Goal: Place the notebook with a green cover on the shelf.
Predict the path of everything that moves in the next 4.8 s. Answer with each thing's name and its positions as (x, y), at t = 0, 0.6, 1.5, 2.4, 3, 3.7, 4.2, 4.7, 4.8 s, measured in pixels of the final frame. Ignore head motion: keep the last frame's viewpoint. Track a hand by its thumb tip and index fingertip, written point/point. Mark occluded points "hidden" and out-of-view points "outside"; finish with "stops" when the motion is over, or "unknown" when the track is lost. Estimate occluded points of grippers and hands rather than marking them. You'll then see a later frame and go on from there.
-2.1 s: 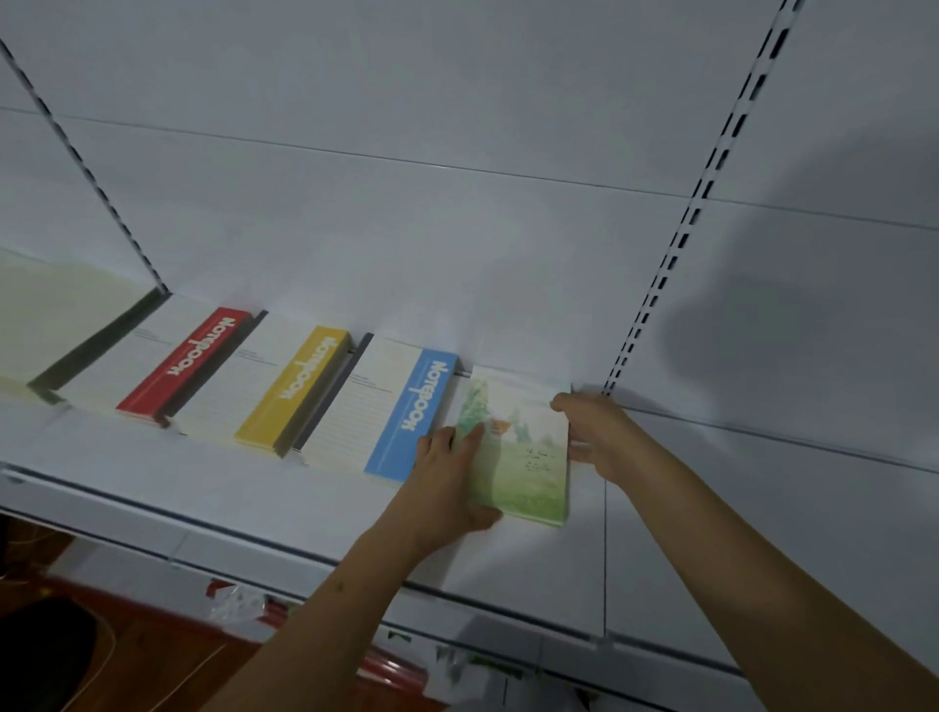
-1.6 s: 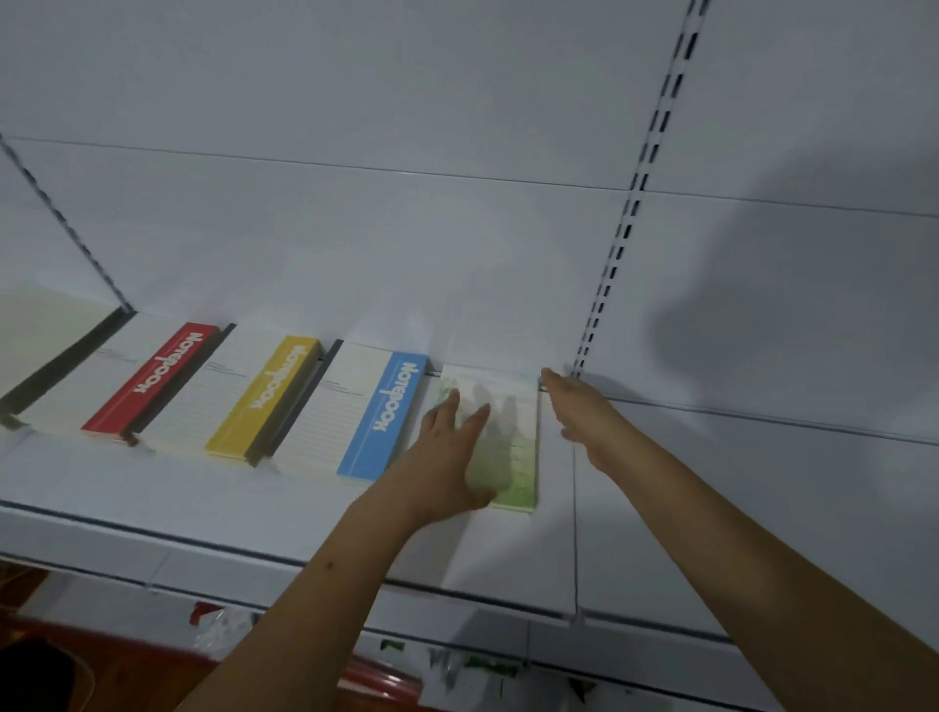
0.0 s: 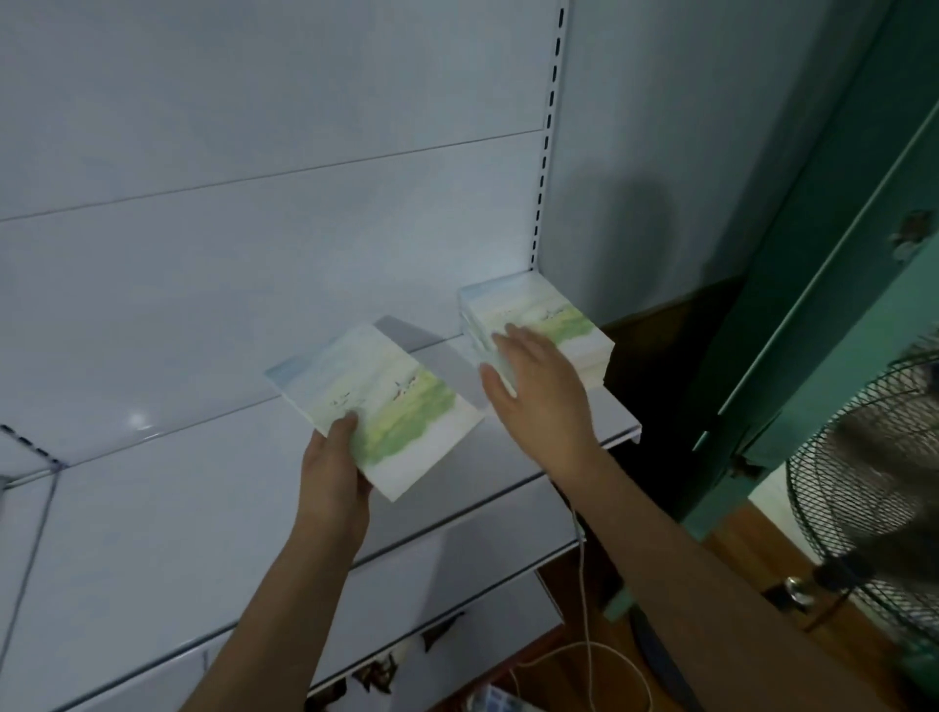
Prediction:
meadow and sky notebook: (374, 408) (398, 424) hidden hidden hidden hidden hidden hidden hidden
meadow and sky notebook: (537, 319) (537, 328) (281, 492) (74, 525) (48, 525) (71, 529) stops
tree and lake notebook: hidden hidden (565, 315) (565, 315) (565, 315) (550, 332) (442, 386) (395, 438) (402, 441)
left hand: (354, 415)/(354, 394) (373, 416)/(379, 401) (245, 511)/(240, 494) (57, 606)/(11, 537) (56, 571)/(6, 503) (467, 447)/(457, 394) (421, 360)/(446, 365) (386, 421)/(390, 406) (391, 423)/(396, 408)
right hand: (486, 366)/(499, 336) (513, 362)/(527, 360) (322, 412)/(326, 444) (126, 462)/(122, 476) (101, 414)/(152, 388) (491, 352)/(530, 334) (450, 426)/(464, 432) (509, 366)/(533, 337) (515, 346)/(533, 349)

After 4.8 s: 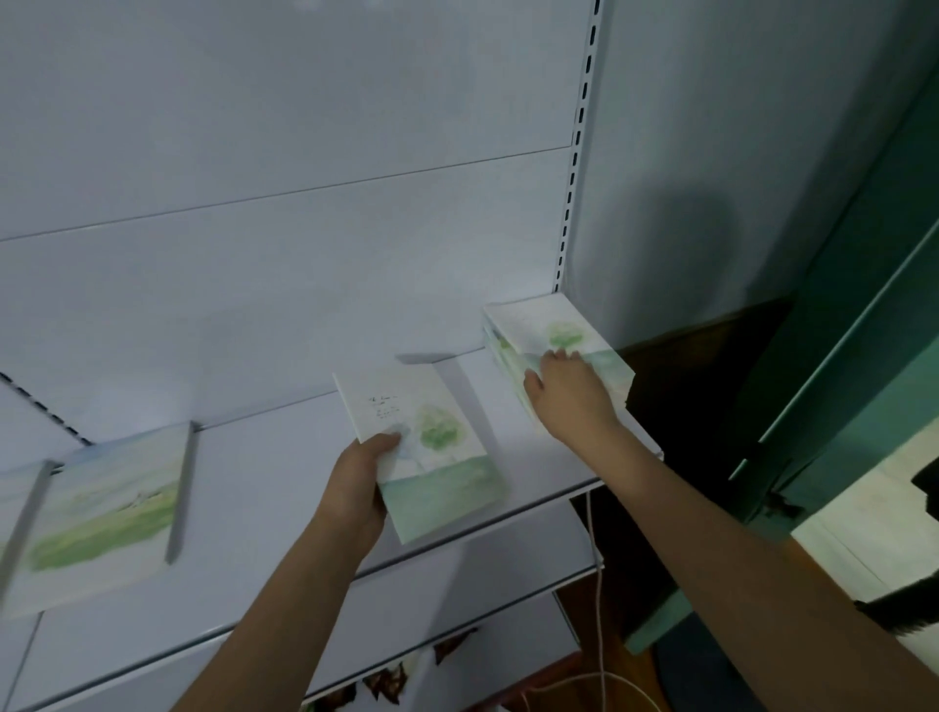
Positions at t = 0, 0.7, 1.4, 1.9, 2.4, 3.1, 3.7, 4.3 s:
tree and lake notebook: (559, 346) (323, 474) (263, 473) (256, 464) stops
cream red-roof notebook: hidden (557, 351) (557, 351) (557, 351) (557, 351) (513, 356) (431, 440) (456, 444)
left hand: (402, 435)/(408, 420) (295, 451)/(310, 449) (240, 476)/(227, 459) (251, 471)/(242, 450) (418, 393)/(414, 369) (498, 338)/(507, 358) (408, 420)/(420, 416) (428, 422)/(440, 423)
right hand: (533, 364)/(552, 367) (353, 556)/(373, 444) (279, 530)/(312, 459) (270, 520)/(295, 456) (522, 405)/(569, 372) (521, 465)/(528, 445) (519, 400)/(560, 363) (545, 395)/(550, 389)

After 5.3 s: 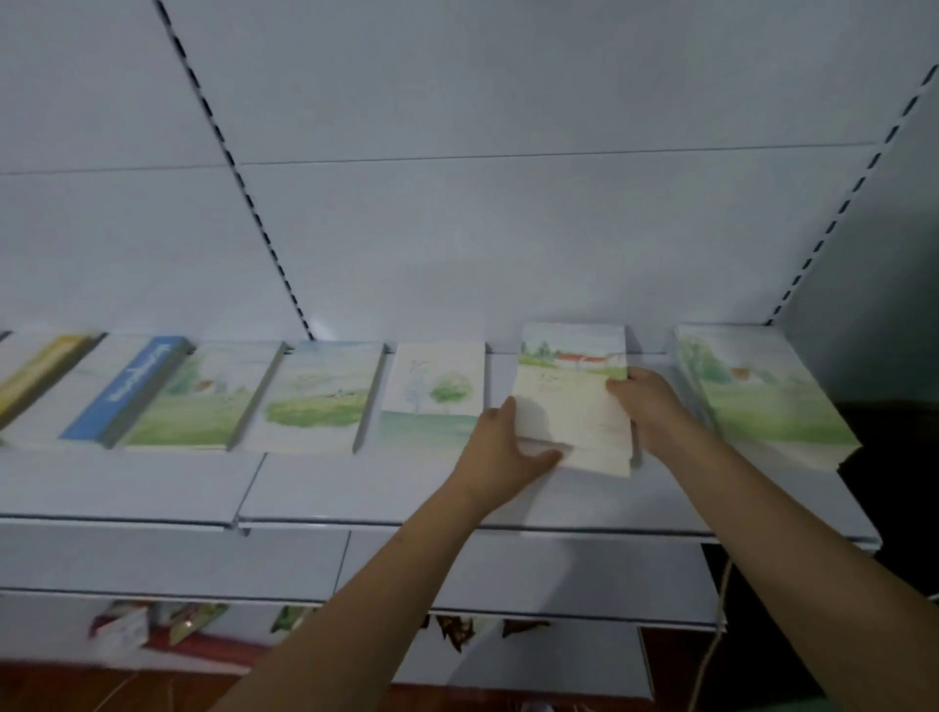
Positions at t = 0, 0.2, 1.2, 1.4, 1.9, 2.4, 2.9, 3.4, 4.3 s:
cream red-roof notebook: (574, 395) (566, 411) (553, 401) (540, 391) stops
green cottage-cover notebook: (763, 388) (763, 388) (763, 388) (763, 388) (760, 387) (609, 399) (581, 424) hidden hidden
green cottage-cover notebook: hidden hidden hidden hidden hidden (776, 400) (747, 349) (473, 424) (146, 392)
left hand: (561, 449)/(528, 418) (557, 473)/(520, 414) (560, 452)/(531, 394) (603, 461)/(597, 414) (665, 433)/(673, 430) (610, 399)/(622, 397) (573, 402)/(580, 401) (471, 419)/(477, 401) (164, 465)/(157, 395)
right hand: (606, 378)/(601, 377) (607, 384)/(621, 382) (600, 372)/(612, 362) (678, 380)/(720, 361) (707, 393)/(727, 402) (653, 418)/(647, 428) (751, 376)/(746, 388) (532, 397)/(541, 381) (218, 398)/(211, 401)

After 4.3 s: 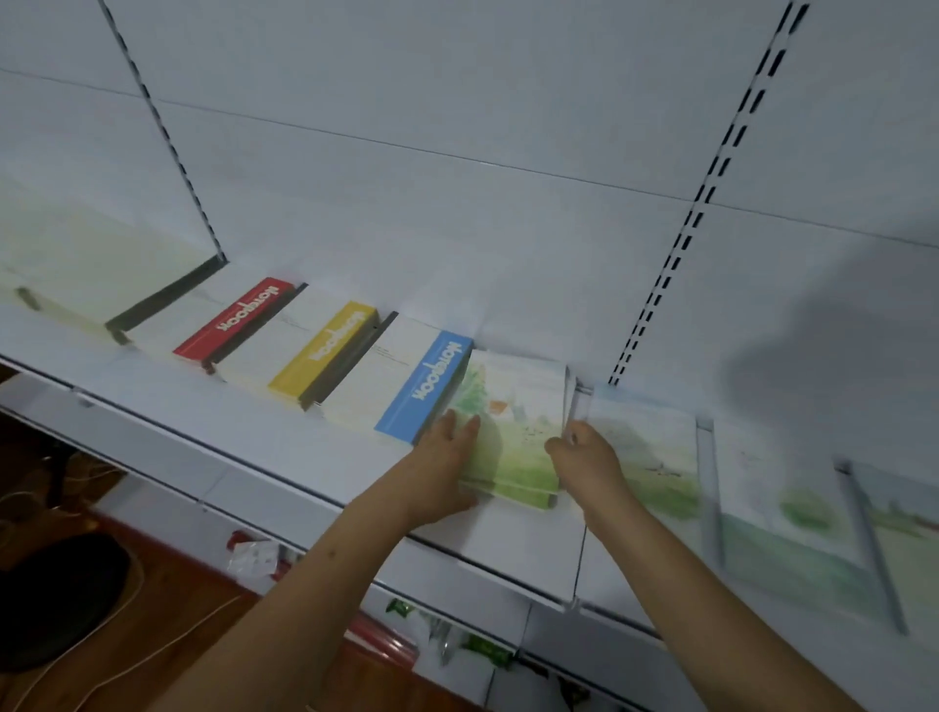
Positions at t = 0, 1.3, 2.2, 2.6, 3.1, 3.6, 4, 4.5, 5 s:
meadow and sky notebook: outside outside outside outside (893, 547) (918, 565) hidden hidden hidden
meadow and sky notebook: hidden hidden hidden outside outside outside (936, 569) (673, 477) (637, 462)
left hand: (477, 495)/(472, 411) (488, 485)/(498, 395) outside outside outside outside (921, 559)/(900, 527) (647, 448)/(615, 413) (625, 529)/(604, 434)
right hand: (554, 443)/(549, 445) (523, 364)/(542, 380) outside outside outside outside outside (731, 475)/(720, 456) (675, 442)/(682, 430)

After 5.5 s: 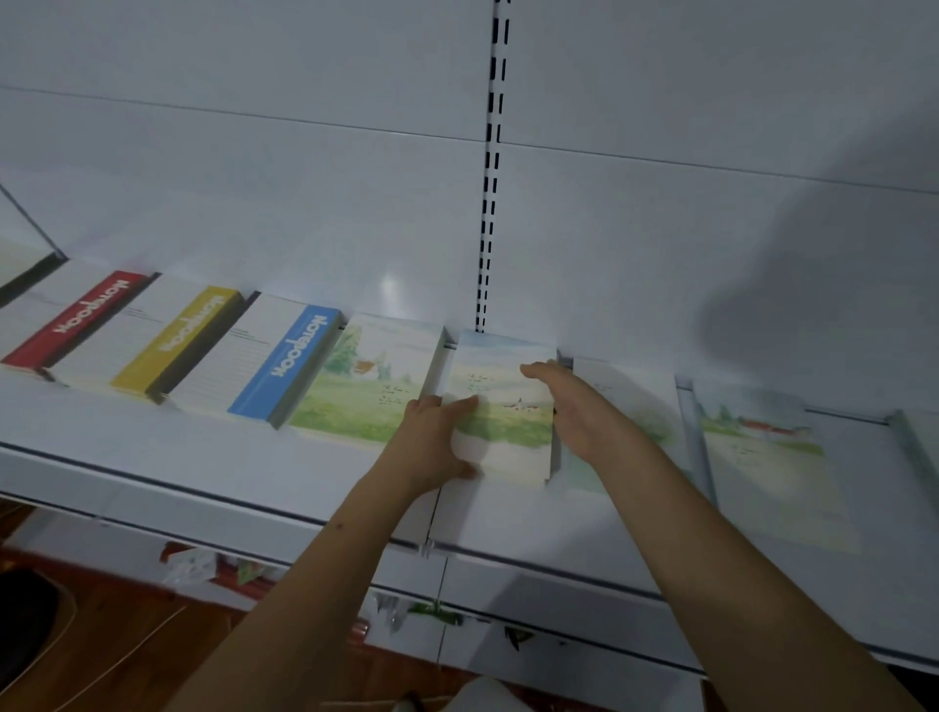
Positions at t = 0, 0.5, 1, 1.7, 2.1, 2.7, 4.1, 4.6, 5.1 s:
tree and lake notebook: (923, 448) (923, 448) (923, 448) (938, 480) (765, 439) (720, 450) hidden hidden hidden
tree and lake notebook: hidden hidden hidden hidden outside outside (636, 431) (639, 432) (625, 431)
left hand: (477, 472)/(475, 391) (498, 471)/(464, 380) (604, 450)/(577, 361) outside (893, 476)/(884, 451) (833, 465)/(825, 434) (635, 502)/(598, 411) (630, 503)/(610, 407) (907, 588)/(904, 543)
right hand: (508, 359)/(535, 357) (522, 362)/(547, 357) (633, 329)/(655, 316) outside outside/(916, 532) outside (666, 381)/(681, 367) (661, 376)/(680, 354) (916, 483)/outside

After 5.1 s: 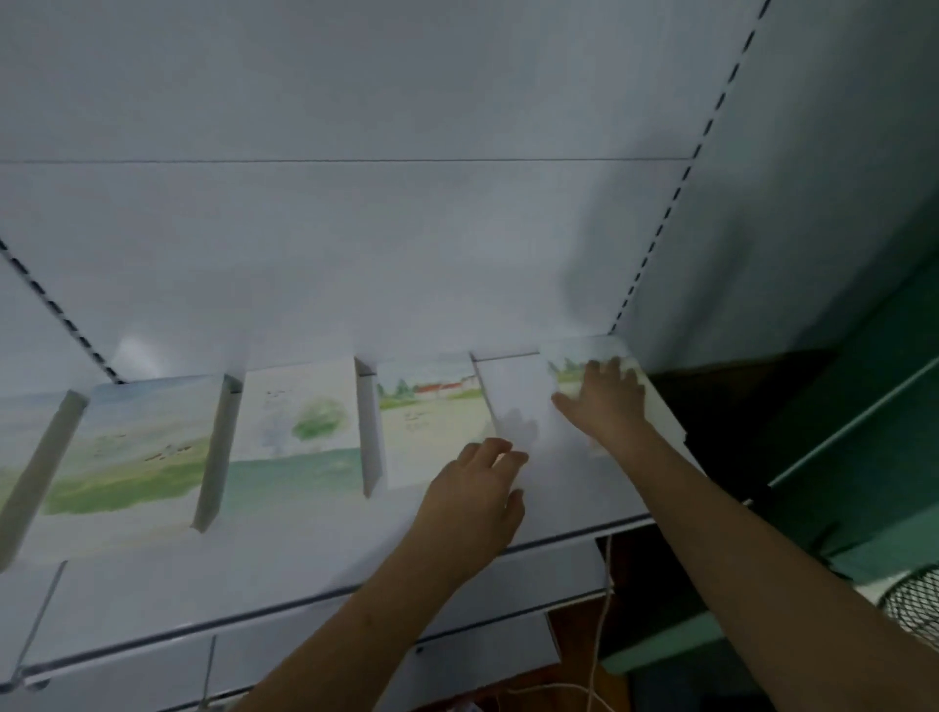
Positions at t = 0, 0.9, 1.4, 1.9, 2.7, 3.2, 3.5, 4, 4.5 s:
cream red-roof notebook: (605, 388) (560, 393) (469, 423) hidden hidden hidden hidden hidden hidden
cream red-roof notebook: hidden (631, 388) (615, 396) (488, 412) (447, 424) (444, 415) stops
left hand: (518, 488)/(521, 450) (590, 445)/(557, 405) (468, 474)/(462, 421) (460, 416)/(493, 413) (458, 484)/(401, 416) (450, 477)/(414, 405) (462, 479)/(415, 397) (464, 481)/(415, 388) (465, 480)/(412, 379)
right hand: (552, 394)/(596, 365) (567, 396)/(571, 430) (588, 429)/(611, 430) (492, 460)/(484, 448) (483, 398)/(493, 406) (461, 369)/(472, 364) (453, 363)/(473, 349) (455, 347)/(474, 342) (433, 366)/(462, 360)

